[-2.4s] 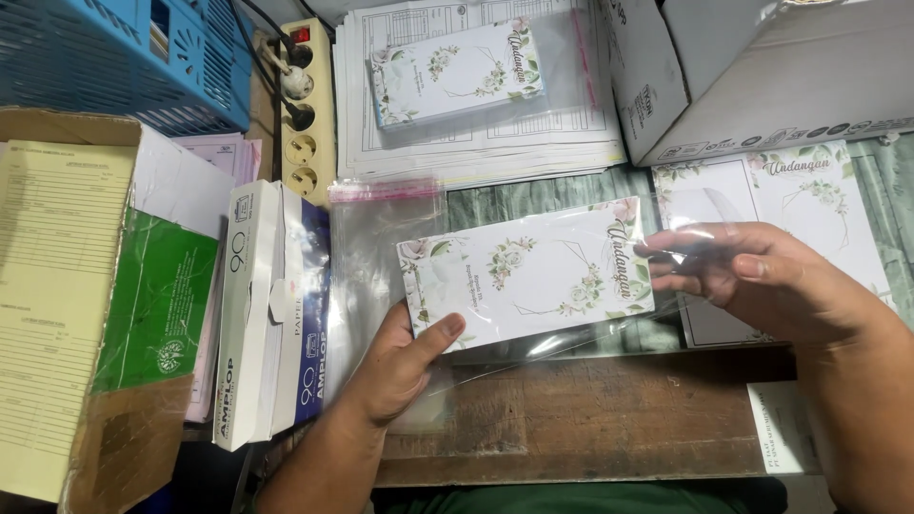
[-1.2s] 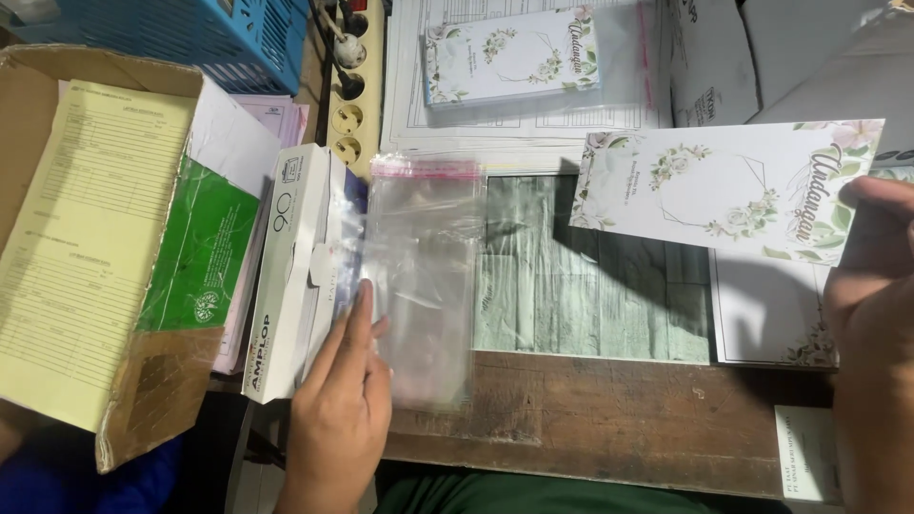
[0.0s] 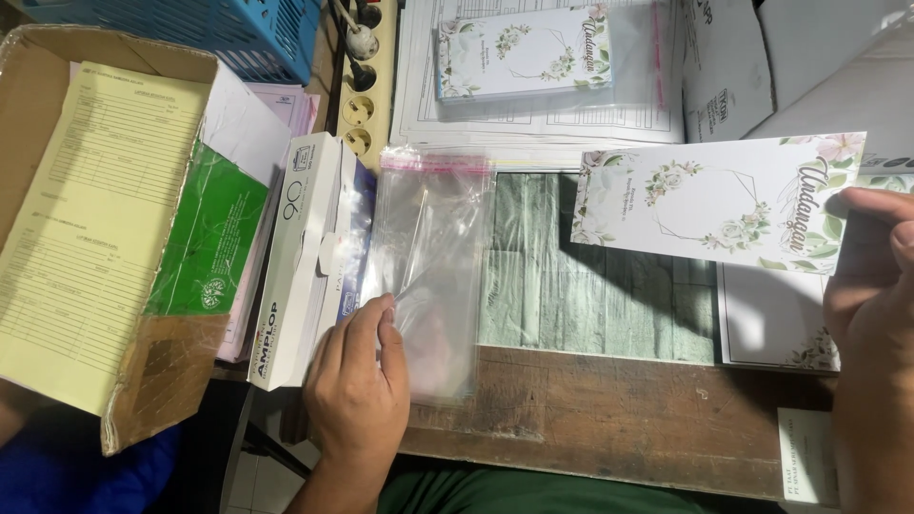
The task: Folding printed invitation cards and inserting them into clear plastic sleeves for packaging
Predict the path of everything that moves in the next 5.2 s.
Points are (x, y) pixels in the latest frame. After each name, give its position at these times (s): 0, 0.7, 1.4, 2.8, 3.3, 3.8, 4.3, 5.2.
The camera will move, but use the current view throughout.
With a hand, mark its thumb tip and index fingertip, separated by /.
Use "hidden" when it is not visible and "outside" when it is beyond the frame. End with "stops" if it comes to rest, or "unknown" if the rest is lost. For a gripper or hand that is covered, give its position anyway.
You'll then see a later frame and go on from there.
floral invitation card: (714, 200) (705, 202) (699, 204) (660, 246) (658, 319) (598, 242) (661, 349) (588, 253)
left hand: (384, 314)/(386, 300) (429, 340)/(427, 329) (451, 359)/(424, 324) (520, 358)/(488, 282) (661, 429)/(583, 274) (608, 369)/(530, 245) (624, 404)/(620, 291) (529, 263)/(498, 196)
right hand: (901, 228)/(857, 204) (881, 223)/(841, 206) (869, 227)/(832, 206) (784, 240)/(792, 217) (788, 319)/(720, 219) (698, 336)/(742, 275) (680, 356)/(661, 323) (614, 335)/(587, 267)

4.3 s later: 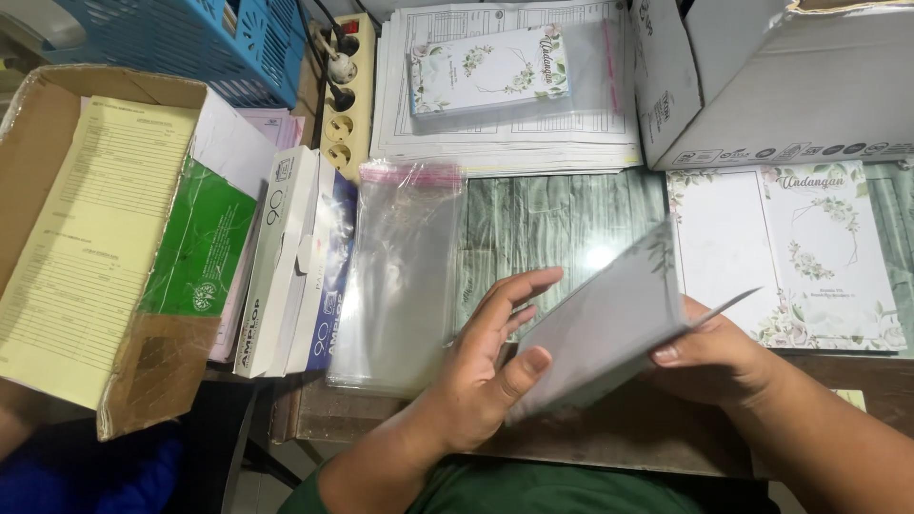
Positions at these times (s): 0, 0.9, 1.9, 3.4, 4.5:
floral invitation card: (607, 328) (541, 245) (547, 255) stops
left hand: (540, 358)/(556, 271) (494, 260)/(463, 200) (494, 262)/(468, 213) (494, 263)/(468, 210) (493, 261)/(481, 223)
right hand: (638, 340)/(621, 311) (574, 322)/(545, 260) (542, 281)/(549, 231) (573, 294)/(552, 277) (577, 305)/(546, 269)

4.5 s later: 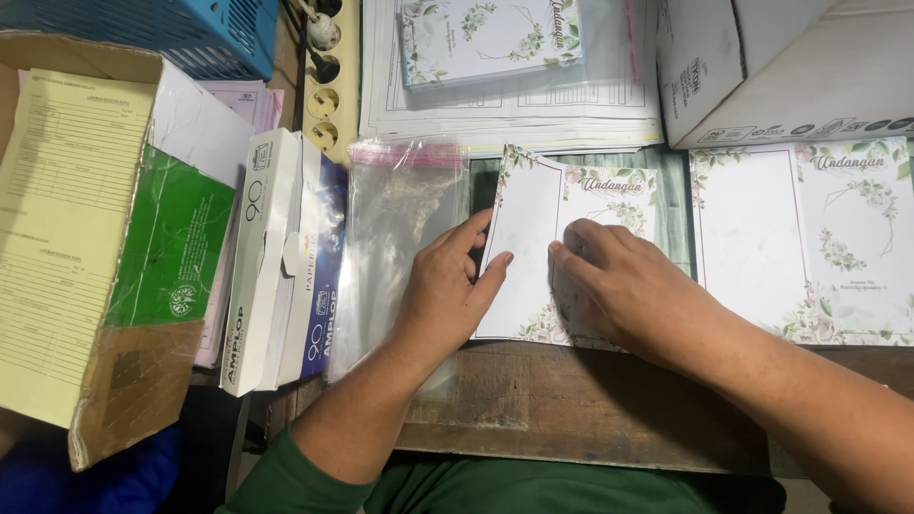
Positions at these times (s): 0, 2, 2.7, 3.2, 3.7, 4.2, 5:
floral invitation card: (563, 250) (817, 250) (808, 238) stops
left hand: (502, 256)/(488, 213) (517, 273)/(521, 257) (510, 279)/(520, 262) (529, 296)/(537, 282) (529, 301)/(537, 283) (533, 305)/(537, 295) (529, 340)/(540, 337)
right hand: (593, 301)/(558, 262) (904, 224)/outside outside (741, 274)/(713, 218) (703, 273)/(681, 232) (704, 266)/(679, 222) (541, 101)/(513, 56)

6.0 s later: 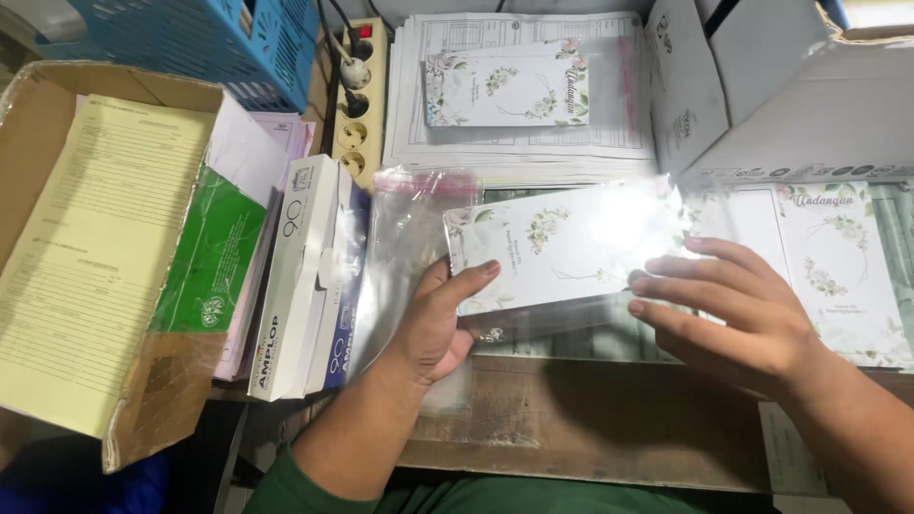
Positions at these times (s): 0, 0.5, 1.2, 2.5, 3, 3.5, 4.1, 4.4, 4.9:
floral invitation card: (564, 248) (568, 250) (556, 240) (566, 246) (568, 257) (587, 287) (618, 257) (657, 243) (696, 211)
clear plastic sleeve: (586, 257) (594, 259) (584, 249) (594, 255) (595, 268) (603, 300) (622, 273) (615, 267) (593, 220)
left hand: (496, 269)/(492, 248) (500, 269)/(512, 249) (490, 264)/(501, 249) (495, 272)/(504, 253) (496, 276)/(499, 248) (487, 271)/(481, 246) (453, 241)/(467, 214) (448, 259)/(449, 240) (395, 319)/(391, 311)
right hand: (642, 319)/(634, 307) (708, 263)/(705, 219) (746, 236)/(715, 240) (812, 225)/(706, 261) (822, 232)/(682, 258) (827, 287)/(679, 293) (796, 266)/(706, 253) (812, 220)/(767, 222) (859, 200)/(791, 199)

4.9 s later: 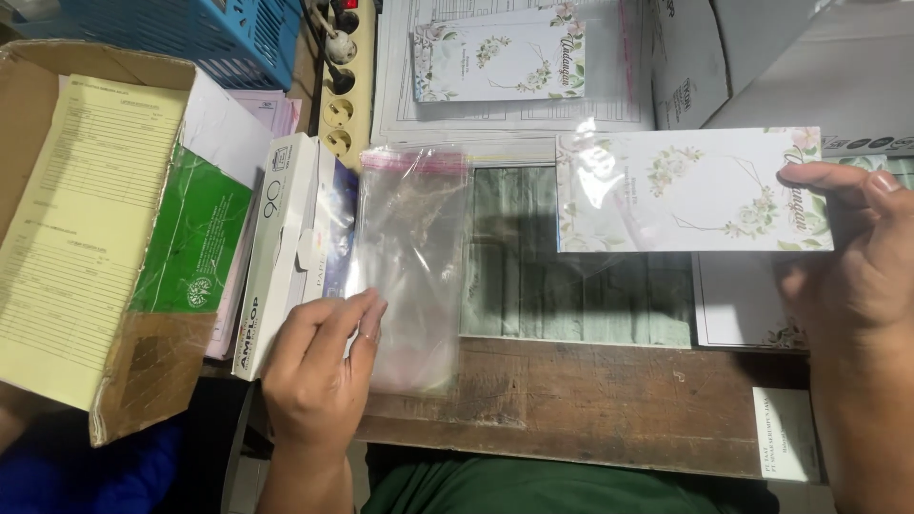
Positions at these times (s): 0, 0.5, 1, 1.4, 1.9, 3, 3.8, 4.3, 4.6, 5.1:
floral invitation card: (693, 190) (686, 191) (682, 195) (680, 199) (673, 204) (625, 288) (578, 257) (550, 240) (552, 232) (607, 251)
clear plastic sleeve: (586, 200) (443, 262) (411, 273) (411, 272) (411, 269) (406, 264) stops
left hand: (376, 303)/(370, 296) (401, 331)/(403, 327) (371, 317)/(371, 294) (393, 346)/(389, 318) (433, 344)/(407, 314) (588, 379)/(564, 244) (579, 334)/(551, 232) (475, 297)/(503, 283) (508, 315)/(546, 267) (559, 358)/(572, 262)
right hand: (873, 177)/(798, 177) (861, 179)/(791, 180) (848, 180)/(784, 182) (843, 182)/(779, 184) (825, 194)/(778, 186) (702, 295)/(699, 195) (593, 306)/(590, 196) (632, 261)/(618, 230) (578, 265)/(592, 242) (788, 233)/(592, 248)

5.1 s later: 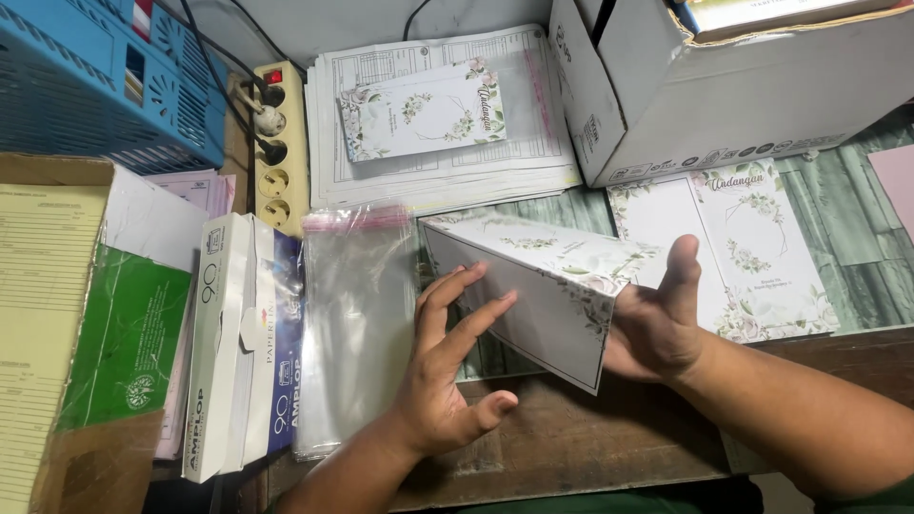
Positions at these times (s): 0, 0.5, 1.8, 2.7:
floral invitation card: (543, 286) (527, 226) (532, 282) (529, 294)
left hand: (510, 400)/(512, 301) (492, 358)/(504, 291) (456, 334)/(453, 261) (479, 318)/(459, 255)
right hand: (694, 248)/(529, 284) (544, 354)/(616, 380) (533, 306)/(521, 241) (534, 350)/(518, 255)

